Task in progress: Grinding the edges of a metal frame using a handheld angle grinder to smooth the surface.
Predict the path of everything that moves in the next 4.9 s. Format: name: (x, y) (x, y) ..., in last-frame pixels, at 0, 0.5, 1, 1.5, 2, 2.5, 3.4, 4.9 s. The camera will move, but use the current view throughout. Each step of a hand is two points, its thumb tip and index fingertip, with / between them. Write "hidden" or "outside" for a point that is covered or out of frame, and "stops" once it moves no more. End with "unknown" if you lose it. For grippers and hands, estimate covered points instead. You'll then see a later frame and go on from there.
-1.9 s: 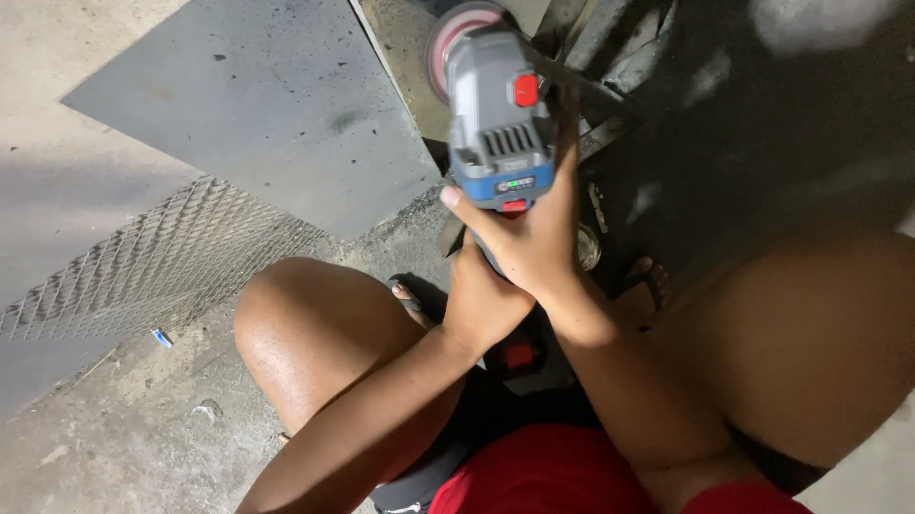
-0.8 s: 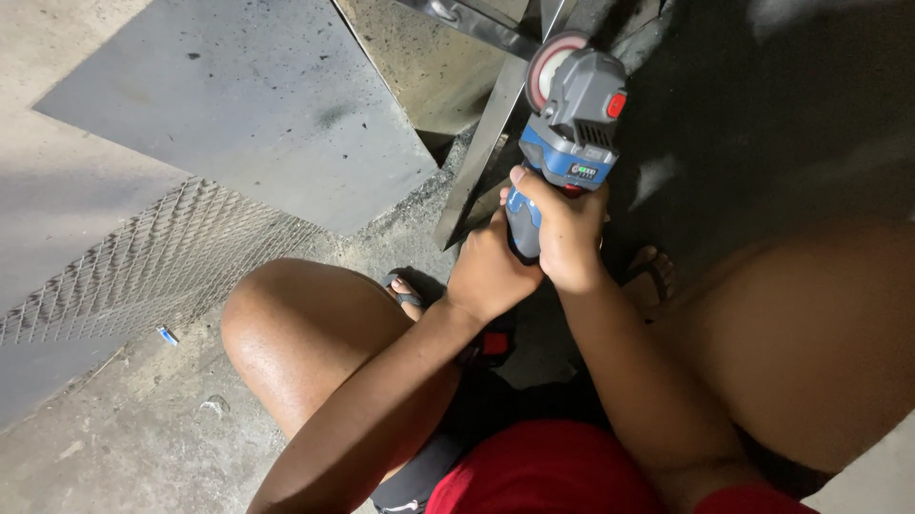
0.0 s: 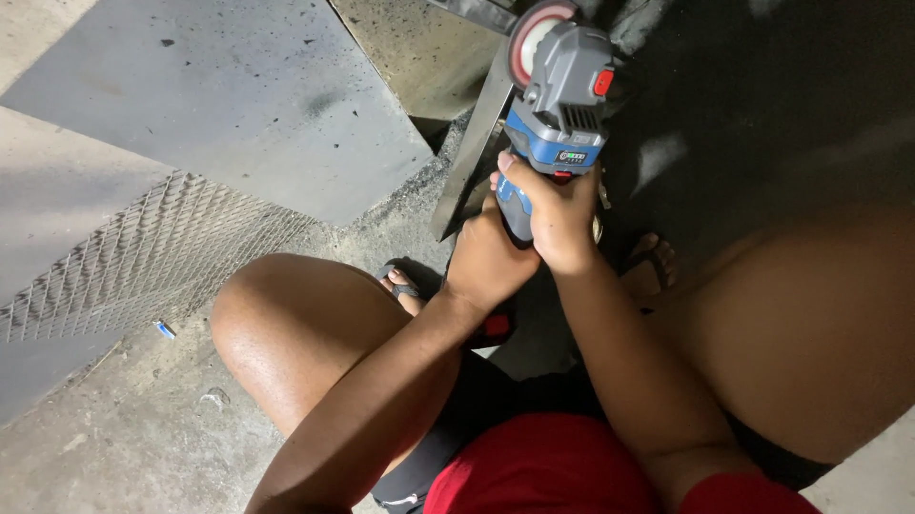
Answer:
blue and gray angle grinder: (552, 148) (552, 152) (554, 151) (557, 153) (556, 156) (543, 152) (540, 146) (505, 152)
left hand: (537, 241)/(502, 207) (531, 244)/(495, 212) (534, 243)/(498, 212) (530, 246)/(497, 215) (531, 247)/(495, 215) (530, 245)/(492, 213) (526, 241)/(488, 209) (517, 238)/(477, 205)
right hand: (502, 149)/(523, 142) (503, 157)/(520, 144) (507, 151)/(527, 145) (507, 155)/(534, 146) (508, 155)/(532, 146) (490, 152)/(514, 140) (482, 154)/(507, 136) (432, 165)/(459, 134)

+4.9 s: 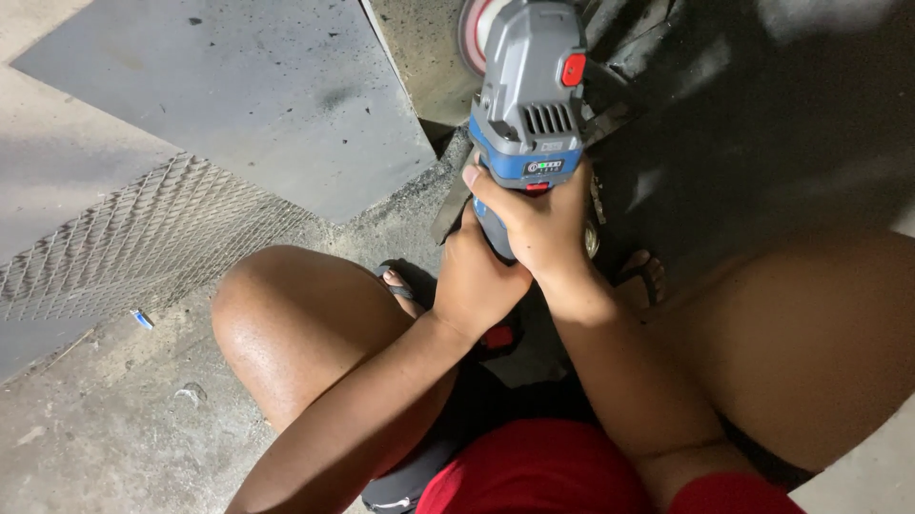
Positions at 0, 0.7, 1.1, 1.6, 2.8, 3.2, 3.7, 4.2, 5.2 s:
blue and gray angle grinder: (526, 163) (523, 171) (525, 162) (521, 157) (472, 139) (509, 162) (562, 157) (556, 160) (563, 166)
left hand: (530, 247)/(491, 213) (528, 255)/(491, 225) (527, 250)/(490, 217) (524, 252)/(488, 223) (508, 225)/(470, 206) (523, 253)/(479, 232) (530, 259)/(494, 227) (531, 248)/(493, 219) (524, 251)/(493, 217)
right hand: (458, 171)/(486, 143) (464, 179)/(483, 152) (463, 172)/(492, 136) (460, 174)/(487, 133) (420, 158)/(432, 133) (446, 181)/(476, 144) (515, 156)/(538, 149) (513, 158)/(530, 151) (524, 159)/(547, 156)

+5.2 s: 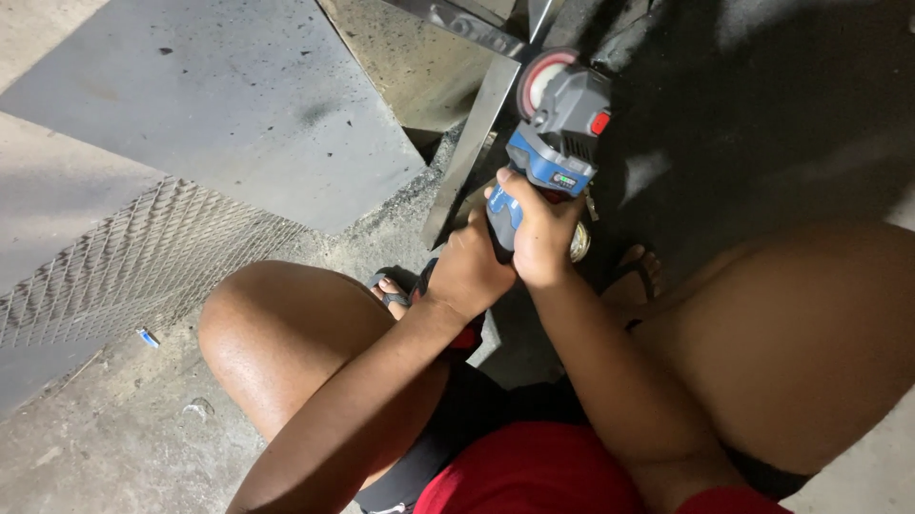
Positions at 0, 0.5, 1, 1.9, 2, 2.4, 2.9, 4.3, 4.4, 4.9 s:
left hand: (513, 255)/(481, 222) (519, 249)/(485, 227) (522, 248)/(486, 227) (526, 257)/(495, 234) (527, 258)/(494, 236) (527, 256)/(495, 234) stops
right hand: (503, 164)/(528, 160) (494, 166)/(518, 152) (499, 163)/(520, 157) (492, 180)/(515, 168) (490, 172)/(527, 166) (485, 176)/(523, 161) (489, 178)/(517, 162) (503, 172)/(524, 163) (489, 178)/(515, 163) (491, 175)/(514, 161)

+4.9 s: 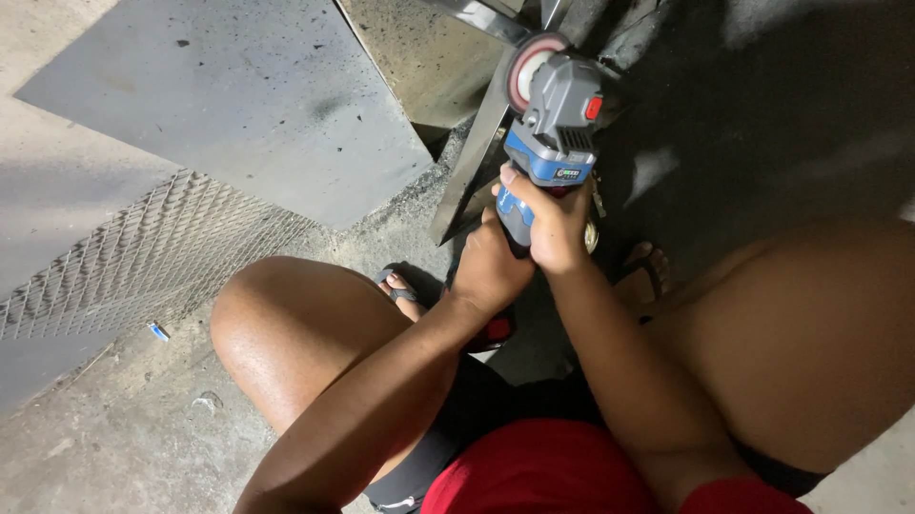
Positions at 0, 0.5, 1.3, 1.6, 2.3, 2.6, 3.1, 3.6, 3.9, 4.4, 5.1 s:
right hand: (498, 167)/(522, 153) (516, 155)/(540, 148) (522, 159)/(539, 154) (506, 154)/(531, 141) (499, 146)/(528, 132) (516, 154)/(534, 148) (505, 156)/(530, 144) (502, 155)/(528, 141) (513, 156)/(539, 149) (505, 158)/(535, 145) (510, 159)/(543, 154)

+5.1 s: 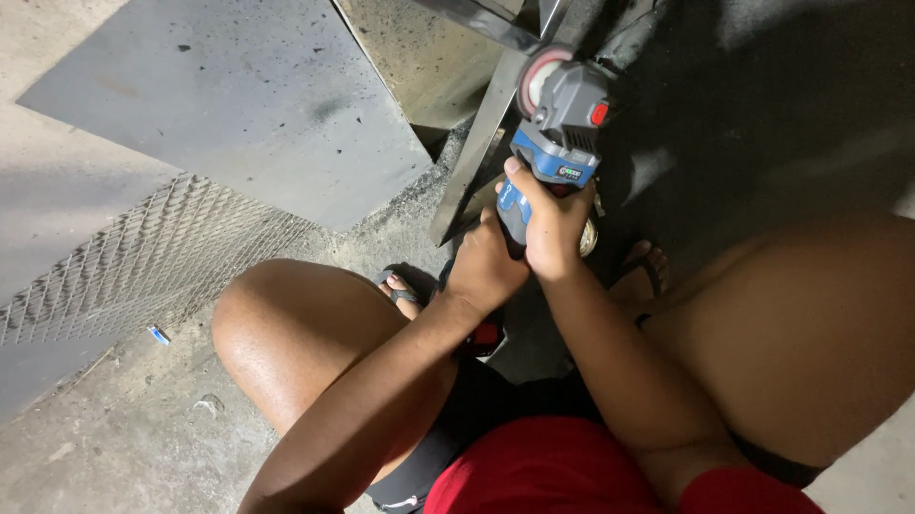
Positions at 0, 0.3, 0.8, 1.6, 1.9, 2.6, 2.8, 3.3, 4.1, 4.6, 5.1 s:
blue and gray angle grinder: (550, 164) (545, 161) (548, 160) (537, 157) (539, 161) (552, 154) (542, 152) (532, 157) (526, 158) (507, 151) (518, 149)
left hand: (530, 251)/(495, 226) (531, 245)/(494, 221) (534, 246)/(498, 221) (532, 243)/(492, 212) (525, 252)/(485, 216) (519, 248)/(488, 208) (526, 242)/(488, 205) (515, 247)/(482, 205) (517, 249)/(482, 215) (519, 231)/(478, 201) (517, 242)/(478, 203)
right hand: (507, 158)/(540, 152) (499, 158)/(531, 142) (500, 158)/(532, 148) (478, 155)/(514, 138) (481, 159)/(515, 147) (501, 147)/(537, 138) (484, 152)/(527, 135) (477, 160)/(511, 140) (468, 161)/(501, 142) (436, 163)/(474, 114) (443, 156)/(491, 127)

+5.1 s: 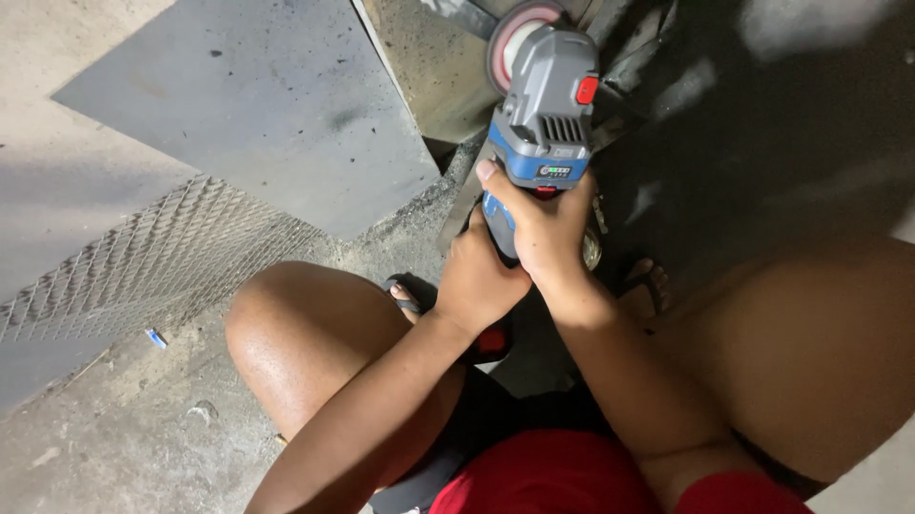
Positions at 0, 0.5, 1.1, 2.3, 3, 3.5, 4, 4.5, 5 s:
blue and gray angle grinder: (538, 164) (524, 165) (513, 158) (496, 157) (485, 169) (450, 168) (492, 159) (472, 149) (475, 154)
left hand: (532, 253)/(494, 215) (531, 252)/(495, 225) (521, 249)/(488, 225) (522, 243)/(484, 229) (518, 252)/(481, 244) (515, 247)/(475, 228) (519, 241)/(485, 233) (508, 234)/(473, 217) (510, 241)/(476, 226)
right hand: (469, 169)/(515, 143) (453, 169)/(501, 139) (459, 171)/(479, 148) (441, 168)/(459, 146) (421, 185)/(461, 139) (392, 188)/(418, 150) (426, 177)/(464, 131) (404, 170)/(437, 109) (408, 174)/(440, 121)

